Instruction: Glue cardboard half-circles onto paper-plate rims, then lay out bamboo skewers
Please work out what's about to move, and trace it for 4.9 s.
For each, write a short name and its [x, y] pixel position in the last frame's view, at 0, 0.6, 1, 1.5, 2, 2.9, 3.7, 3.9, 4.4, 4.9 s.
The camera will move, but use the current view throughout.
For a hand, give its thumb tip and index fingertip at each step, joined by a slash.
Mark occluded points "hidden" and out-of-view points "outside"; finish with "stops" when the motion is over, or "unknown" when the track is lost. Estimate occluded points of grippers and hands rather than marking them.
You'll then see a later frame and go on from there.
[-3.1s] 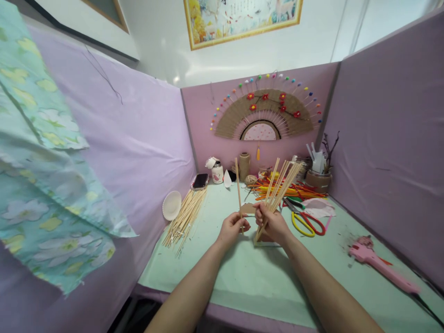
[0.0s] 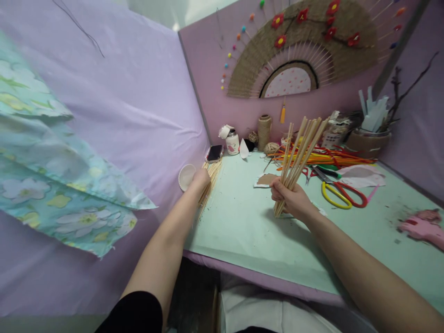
bundle of bamboo skewers: [294, 167] [295, 166] [292, 168] [291, 169] [279, 172] [245, 160] [269, 172] [267, 171] [278, 168] [277, 168]
single bamboo skewer: hidden hidden [240, 145] [257, 168] [265, 174] hidden hidden hidden hidden hidden
cardboard half-circle with white rim: [286, 212] [286, 212] [286, 212] [286, 212] [286, 212] [281, 214] [288, 197] stops
left hand: [209, 180]/[208, 177] [210, 173]/[210, 173] [244, 155]/[242, 149] [264, 178]/[261, 176] [270, 188]/[272, 180] [262, 157]/[260, 160] [286, 190]/[283, 197] [286, 191]/[280, 199] [292, 205]/[287, 210] [291, 208]/[284, 212]
right hand: [273, 180]/[272, 187] [273, 180]/[272, 187] [273, 180]/[272, 186] [273, 178]/[268, 184] [266, 187]/[261, 190] [276, 226]/[262, 202] [277, 177]/[267, 164] [262, 177]/[258, 166] [264, 178]/[268, 180] [266, 176]/[273, 188]

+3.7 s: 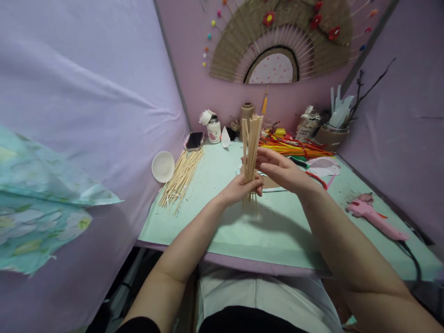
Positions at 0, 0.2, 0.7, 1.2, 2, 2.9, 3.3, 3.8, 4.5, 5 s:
bundle of bamboo skewers: [250, 162] [248, 161] [259, 158] [258, 158] [255, 154] [249, 155] [246, 157] [249, 156] stops
left hand: [265, 180]/[261, 187] [265, 182]/[259, 189] [269, 194]/[264, 199] [267, 197]/[261, 201] [255, 179]/[254, 187] [256, 179]/[252, 182] [252, 177]/[250, 182] [255, 178]/[254, 183] stops
right hand: [258, 167]/[249, 153] [244, 167]/[240, 155] [245, 168]/[249, 171] [248, 166]/[253, 179] [254, 160]/[256, 168] [256, 160]/[260, 169] [256, 159]/[260, 166] stops

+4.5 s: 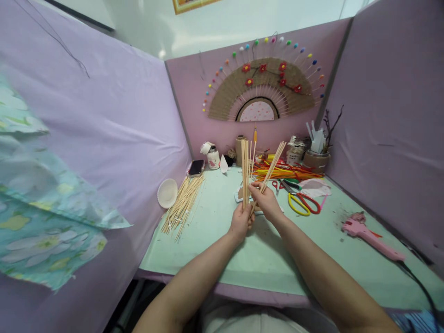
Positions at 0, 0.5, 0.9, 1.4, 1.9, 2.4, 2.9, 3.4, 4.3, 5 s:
bundle of bamboo skewers: [246, 180] [247, 180] [249, 180] [248, 180] [256, 180] [261, 181] stops

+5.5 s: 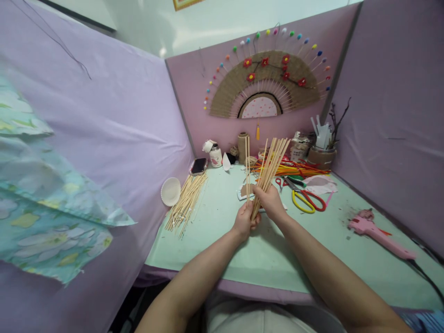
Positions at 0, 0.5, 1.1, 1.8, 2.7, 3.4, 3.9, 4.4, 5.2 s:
bundle of bamboo skewers: [265, 179] [266, 178] [267, 179] [279, 181] [303, 169] [295, 174] [289, 182] [259, 164] [254, 170]
cardboard half-circle with white rim: [246, 191] [246, 191] [246, 191] [246, 191] [247, 179] [219, 178] stops
cardboard half-circle with white rim: hidden hidden hidden [260, 204] [261, 199] [228, 186] stops
left hand: [252, 199]/[259, 207] [252, 199]/[261, 209] [256, 202]/[263, 213] [259, 207]/[255, 199] [259, 206]/[256, 187] [263, 189]/[264, 188] [282, 208]/[285, 220] [260, 190]/[262, 195] [258, 194]/[258, 201]
right hand: [254, 185]/[255, 187] [253, 184]/[255, 189] [253, 183]/[255, 182] [266, 185]/[276, 201] [287, 170]/[292, 184] [282, 174]/[286, 191] [272, 182]/[270, 199] [250, 156]/[251, 164] [241, 162]/[249, 174]

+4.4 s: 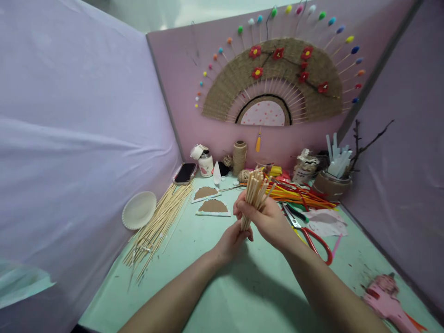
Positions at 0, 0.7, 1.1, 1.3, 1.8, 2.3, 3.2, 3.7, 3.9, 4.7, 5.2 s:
bundle of bamboo skewers: [253, 199] [246, 201] [252, 195] [256, 193] [255, 250] [243, 253] stops
large red and yellow scissors: [310, 240] [310, 240] [310, 240] [310, 240] [310, 240] [310, 240] [310, 240] [303, 234] [310, 230] stops
left hand: [250, 231]/[251, 236] [247, 232]/[246, 241] [252, 234]/[251, 237] [249, 228]/[250, 231] [235, 249]/[234, 250] [232, 254]/[231, 248] [246, 284]/[238, 240] [244, 280]/[238, 239] [245, 279]/[237, 239] [250, 295]/[235, 242] [247, 293]/[236, 243]
right hand: [238, 200]/[239, 209] [226, 199]/[237, 216] [239, 191]/[246, 206] [245, 187]/[250, 207] [303, 215]/[305, 218] [261, 261]/[257, 249] [248, 283]/[249, 240] [313, 239]/[310, 236] [319, 235]/[318, 232] [249, 286]/[251, 245] [246, 289]/[250, 242]

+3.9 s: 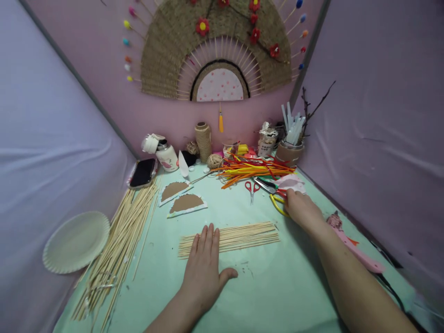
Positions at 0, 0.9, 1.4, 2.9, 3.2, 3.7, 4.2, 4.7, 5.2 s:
bunch of red, orange and yellow pipe cleaners: [253, 169] [253, 169] [253, 169] [256, 146] [257, 146] [254, 168] [251, 169] [255, 168] [255, 168]
left hand: [234, 267]/[219, 230] [242, 284]/[217, 235] [238, 280]/[218, 235] unknown
right hand: [287, 201]/[285, 198] [239, 271]/[233, 233] [236, 276]/[231, 229] [252, 150]/[251, 148] [251, 149]/[251, 148] [245, 166]/[241, 166] [248, 177]/[244, 154] [281, 168]/[275, 149] [297, 158]/[293, 145]

